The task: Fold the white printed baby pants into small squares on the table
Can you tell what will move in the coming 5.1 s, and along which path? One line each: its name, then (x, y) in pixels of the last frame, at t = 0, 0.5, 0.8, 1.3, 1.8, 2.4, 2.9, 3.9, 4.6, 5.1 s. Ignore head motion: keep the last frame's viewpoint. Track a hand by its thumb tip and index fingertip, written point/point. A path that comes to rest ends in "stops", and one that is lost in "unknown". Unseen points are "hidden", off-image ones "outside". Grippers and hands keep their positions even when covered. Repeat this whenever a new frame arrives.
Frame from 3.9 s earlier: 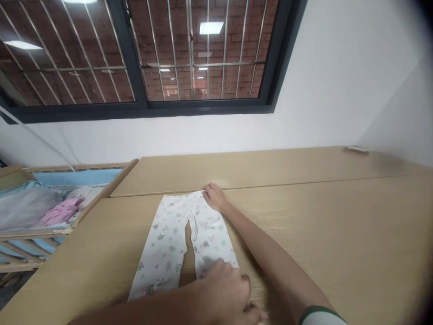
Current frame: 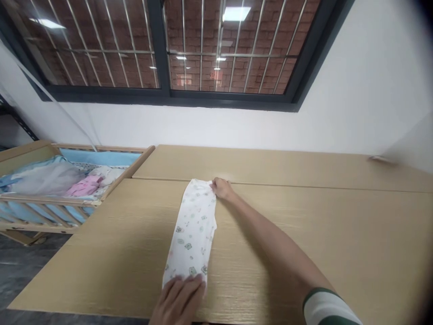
white printed baby pants: (193, 233) (198, 245) (200, 235) (204, 219) (206, 220) (204, 219) (204, 219) (206, 222) stops
right hand: (213, 183)/(213, 186) outside/(192, 304) unknown

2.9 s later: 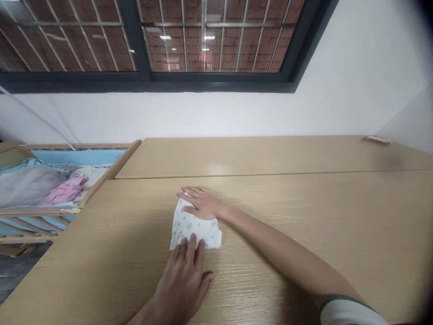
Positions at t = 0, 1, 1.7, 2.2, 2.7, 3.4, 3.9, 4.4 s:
white printed baby pants: (196, 223) (199, 225) (202, 226) (201, 226) (200, 225) (197, 229) (208, 284) (210, 271)
left hand: (210, 271)/(204, 242) (193, 250)/(198, 244) (202, 225)/(197, 227) (199, 222)/(196, 225) (193, 252)/(198, 245) (180, 253)/(192, 249) unknown
right hand: (183, 209)/(178, 194) (186, 208)/(181, 194) (188, 204)/(182, 195) (188, 203)/(182, 195) (188, 202)/(182, 194) (189, 205)/(183, 196) (205, 256)/(193, 231) outside/(201, 302)

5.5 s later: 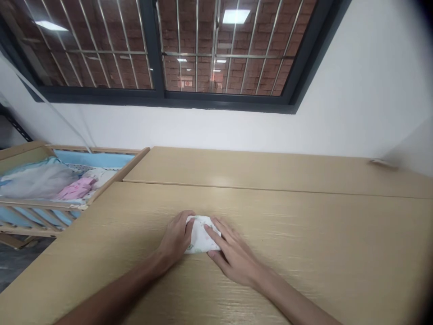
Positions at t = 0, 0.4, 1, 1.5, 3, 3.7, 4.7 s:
white printed baby pants: (202, 235) (199, 233) (199, 231) (199, 234) (202, 240) (199, 240) (201, 245)
left hand: (191, 219)/(194, 217) (191, 216)/(193, 212) (197, 254)/(201, 231) (188, 243)/(198, 233) (221, 291)/(219, 262) (229, 294)/(216, 266) (189, 252)/(197, 251)
right hand: (213, 250)/(205, 226) (207, 252)/(199, 228) (209, 252)/(202, 231) (210, 253)/(201, 235) (194, 221)/(190, 216) (192, 251)/(178, 235) (193, 218)/(194, 223)

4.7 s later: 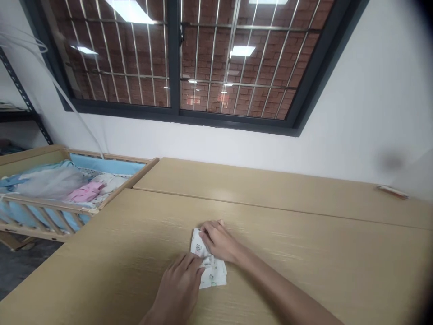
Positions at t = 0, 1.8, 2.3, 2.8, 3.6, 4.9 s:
white printed baby pants: hidden hidden hidden (196, 273) (212, 263) (198, 256)

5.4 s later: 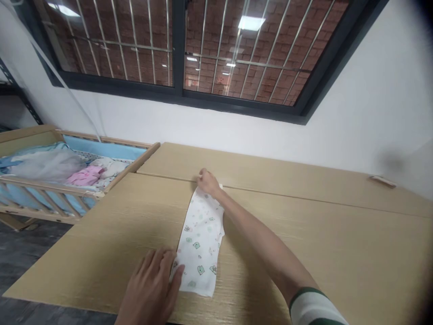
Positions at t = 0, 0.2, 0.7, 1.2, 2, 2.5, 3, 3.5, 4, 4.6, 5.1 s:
white printed baby pants: (201, 240) (201, 237) (201, 235) (201, 235) (210, 247) (215, 261) (227, 236) (214, 221) (219, 221) (218, 222) (226, 217)
left hand: (179, 267)/(178, 264) (213, 304)/(209, 277) (211, 299)/(211, 276) (211, 299)/(212, 276) outside/(209, 307) outside (213, 236)/(216, 231) (211, 197)/(209, 193) (216, 267)/(213, 262) (200, 252)/(208, 244) (206, 207)/(210, 204)
right hand: (196, 179)/(197, 176) (167, 212)/(166, 199) (167, 243)/(158, 227) (200, 189)/(197, 180) outside/(215, 311) outside (253, 244)/(242, 238) (226, 199)/(223, 198) (202, 246)/(189, 231) (215, 204)/(211, 191) (233, 221)/(229, 219)

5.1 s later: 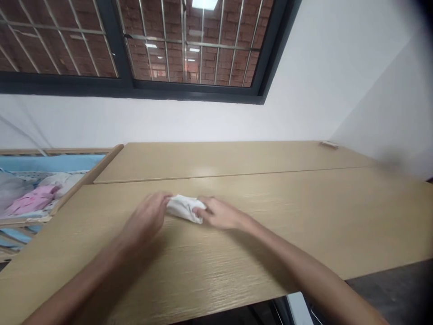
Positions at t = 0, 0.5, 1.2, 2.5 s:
white printed baby pants: (185, 209) (187, 203) stops
left hand: (166, 203)/(172, 198) (195, 227)/(193, 210) (191, 225)/(192, 210) (179, 212)/(181, 206)
right hand: (196, 210)/(194, 209) (196, 191)/(192, 186) stops

